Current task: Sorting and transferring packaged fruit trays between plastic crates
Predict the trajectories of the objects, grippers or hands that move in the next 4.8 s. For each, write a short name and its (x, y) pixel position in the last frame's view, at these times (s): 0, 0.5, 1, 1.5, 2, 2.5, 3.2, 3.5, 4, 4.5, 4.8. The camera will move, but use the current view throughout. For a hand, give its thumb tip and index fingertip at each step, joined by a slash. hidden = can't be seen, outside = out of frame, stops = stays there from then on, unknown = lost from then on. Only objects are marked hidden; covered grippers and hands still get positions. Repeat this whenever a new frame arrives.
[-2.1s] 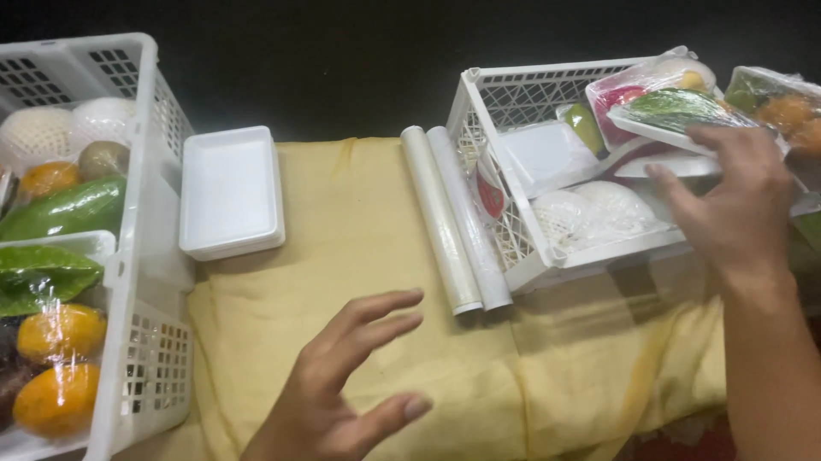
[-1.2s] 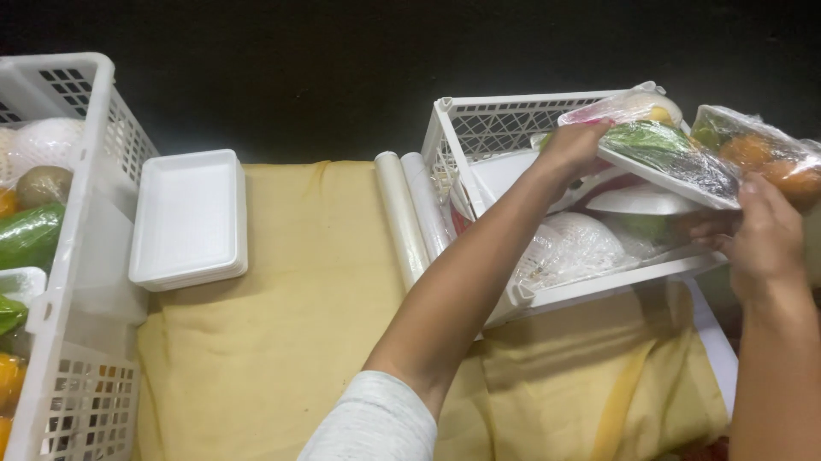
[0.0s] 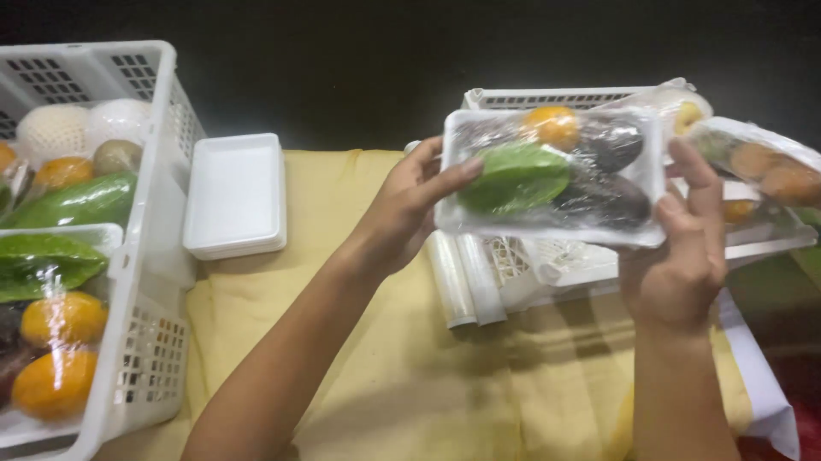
wrapped tray of avocados, one orange and a green leaf: (553, 174) (351, 232) (367, 290) (366, 308) (365, 308) (348, 272) (345, 264) (309, 249) (318, 250) (327, 250) (331, 254)
left hand: (473, 165)/(474, 139) (331, 271)/(312, 230) (326, 298)/(331, 262) (328, 324)/(333, 286) (319, 317)/(326, 283) (302, 276)/(309, 246) (315, 264)/(333, 251) (327, 263)/(310, 237) (346, 280)/(312, 233) stops
right hand: (663, 202)/(669, 143) (439, 207)/(407, 194) (413, 237)/(391, 252) (353, 269)/(344, 273) (347, 281)/(343, 278) (398, 239)/(346, 239) (395, 215)/(384, 217) (379, 246)/(385, 240) (369, 237)/(373, 231) (381, 240)/(378, 236) (402, 236)/(400, 234)

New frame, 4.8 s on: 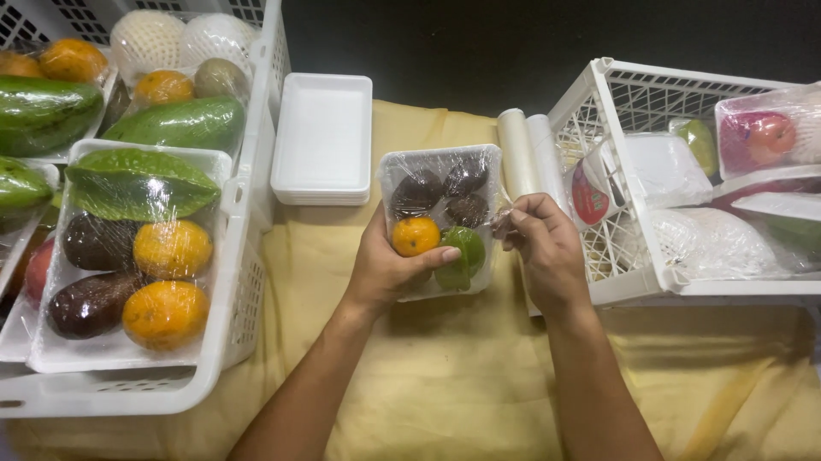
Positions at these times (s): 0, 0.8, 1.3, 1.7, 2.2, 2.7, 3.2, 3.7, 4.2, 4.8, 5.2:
wrapped tray of avocados, one orange and a green leaf: (440, 222) (432, 221) (440, 228) (440, 229) (440, 229) (447, 237) (450, 248) (454, 246) (415, 214) (404, 239) (405, 247)
left hand: (464, 259)/(428, 201) (455, 248)/(424, 194) (461, 256)/(431, 197) (465, 264)/(434, 198) (460, 255)/(433, 195) (462, 268)/(440, 212) (468, 273)/(451, 221) (477, 256)/(456, 219) (438, 223)/(402, 191) (345, 207)/(388, 175) (327, 219)/(388, 173)
right hand: (519, 213)/(514, 211) (515, 220)/(518, 208) (524, 226)/(519, 224) (521, 210)/(503, 232) (533, 203)/(516, 237) (526, 204)/(505, 237) (516, 223)/(482, 219) (497, 227)/(489, 216) (504, 235)/(460, 216) (478, 232)/(445, 251) (478, 234)/(456, 267)

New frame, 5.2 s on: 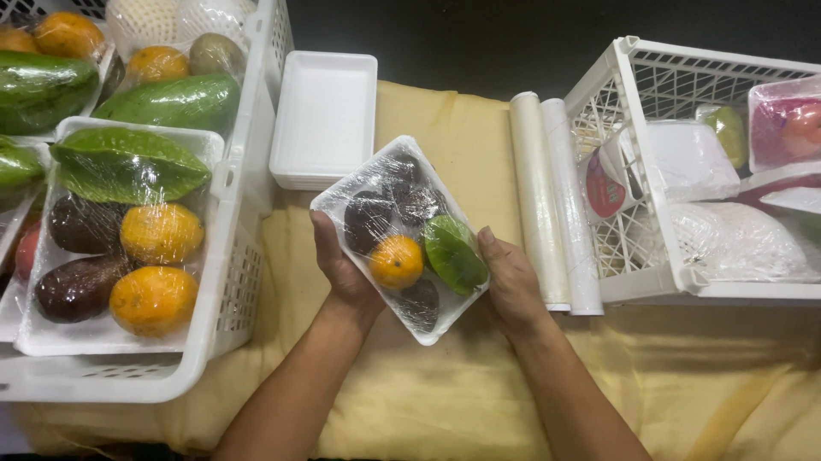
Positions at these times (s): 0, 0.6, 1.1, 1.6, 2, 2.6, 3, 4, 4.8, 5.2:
wrapped tray of avocados, one orange and a green leaf: (404, 238) (466, 187) (473, 180) (475, 187) (406, 244) outside outside outside outside outside
left hand: (319, 209)/(388, 161) (382, 196)/(408, 168) (418, 203)/(432, 177) (414, 223)/(424, 190) (342, 398)/(304, 280) outside outside outside outside outside
right hand: (481, 226)/(458, 260) (534, 212)/(493, 211) (531, 219)/(495, 202) (541, 231)/(511, 192) (522, 237)/(481, 220) outside outside outside outside (501, 74)/(504, 32)

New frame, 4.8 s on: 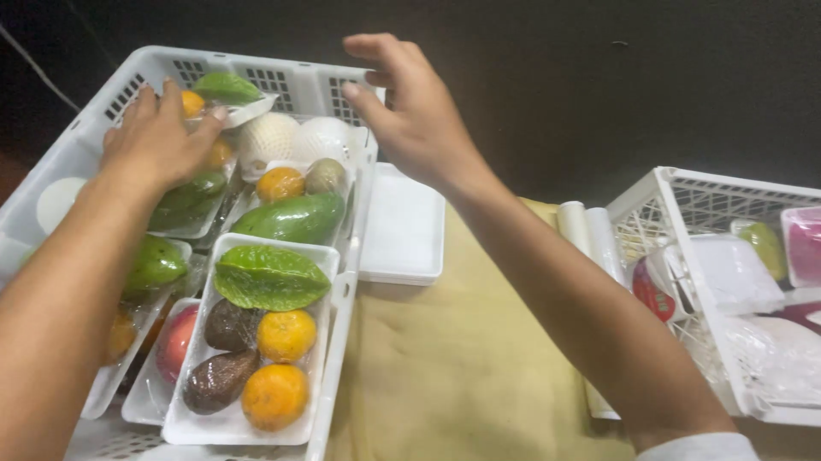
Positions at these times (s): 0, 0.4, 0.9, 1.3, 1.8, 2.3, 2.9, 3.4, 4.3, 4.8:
wrapped tray of avocados, one orange and a green leaf: (212, 102) (236, 108) (206, 109) (198, 92) (130, 103) (137, 105) (179, 127) (194, 121) (198, 125) (204, 134)
left hand: (224, 114)/(170, 79) (239, 103)/(203, 81) (218, 107)/(206, 109) (194, 108)/(195, 95) (72, 116)/(83, 93) (70, 123)/(88, 106) (106, 111)/(113, 121) (229, 137)/(130, 103) (211, 111)/(158, 93) (355, 93)/(323, 56)
right hand: (346, 91)/(344, 54) (595, 233)/(593, 197) (527, 357)/(520, 324) (492, 365)/(484, 345) (497, 361)/(489, 343) (497, 362)/(488, 344) (494, 367)/(486, 348) (494, 369)/(486, 350) (496, 370)/(488, 350) (522, 366)/(514, 349)

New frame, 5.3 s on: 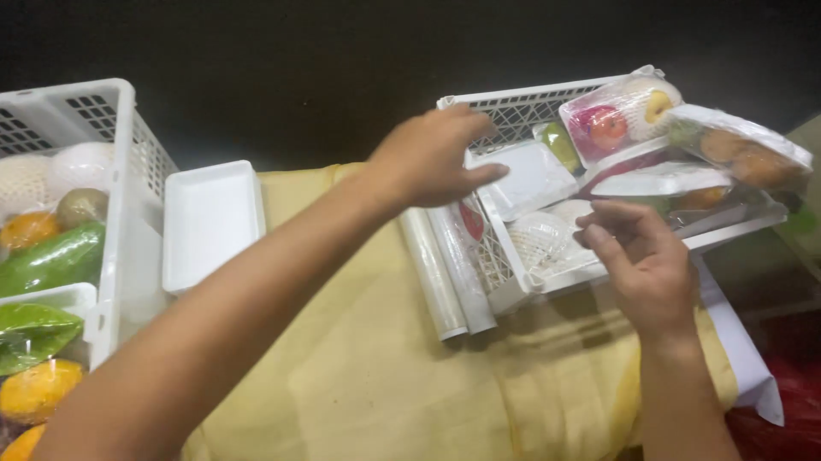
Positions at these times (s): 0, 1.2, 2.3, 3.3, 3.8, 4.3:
wrapped tray of green mango, orange and dark fruit: (529, 178) (528, 177) (563, 140) (344, 261) (346, 284) (354, 281)
left hand: (502, 173)/(489, 139) (493, 216)/(499, 162) (543, 197)/(529, 121) (230, 327)/(337, 289) (278, 289)/(334, 277) (300, 291)/(301, 285)
right hand: (588, 233)/(594, 212) (533, 162)/(554, 161) (582, 106)/(605, 129) (411, 201)/(382, 172) (380, 245)/(361, 224) (383, 259)/(392, 220)

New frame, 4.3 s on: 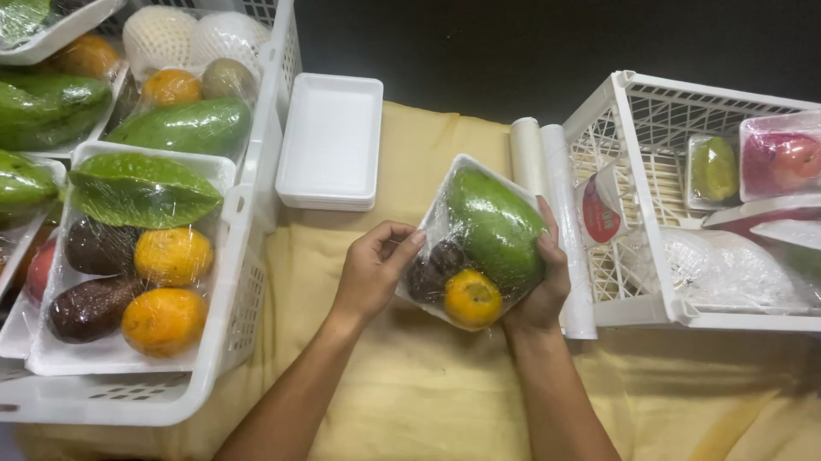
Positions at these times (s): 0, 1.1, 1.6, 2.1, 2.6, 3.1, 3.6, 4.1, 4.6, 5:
wrapped tray of green mango, orange and dark fruit: (475, 243) (476, 244) (467, 249) (469, 249) (468, 246) (469, 251) (468, 259) (471, 260) (457, 266) (439, 260)
left hand: (424, 237)/(421, 230) (396, 226)/(398, 238) (409, 227)/(411, 241) (395, 219)/(399, 238) (405, 220)/(412, 235) (416, 236)/(419, 222) (425, 240)/(428, 226) (396, 226)/(410, 208) (438, 254)/(444, 221) (415, 243)/(437, 215)
right hand: (541, 232)/(538, 192) (551, 241)/(549, 194) (529, 245)/(537, 199) (534, 234)/(527, 186) (544, 238)/(534, 189) (530, 233)/(516, 183) (531, 235)/(510, 193) (534, 235)/(512, 193) (575, 250)/(501, 201) (515, 271)/(507, 247)

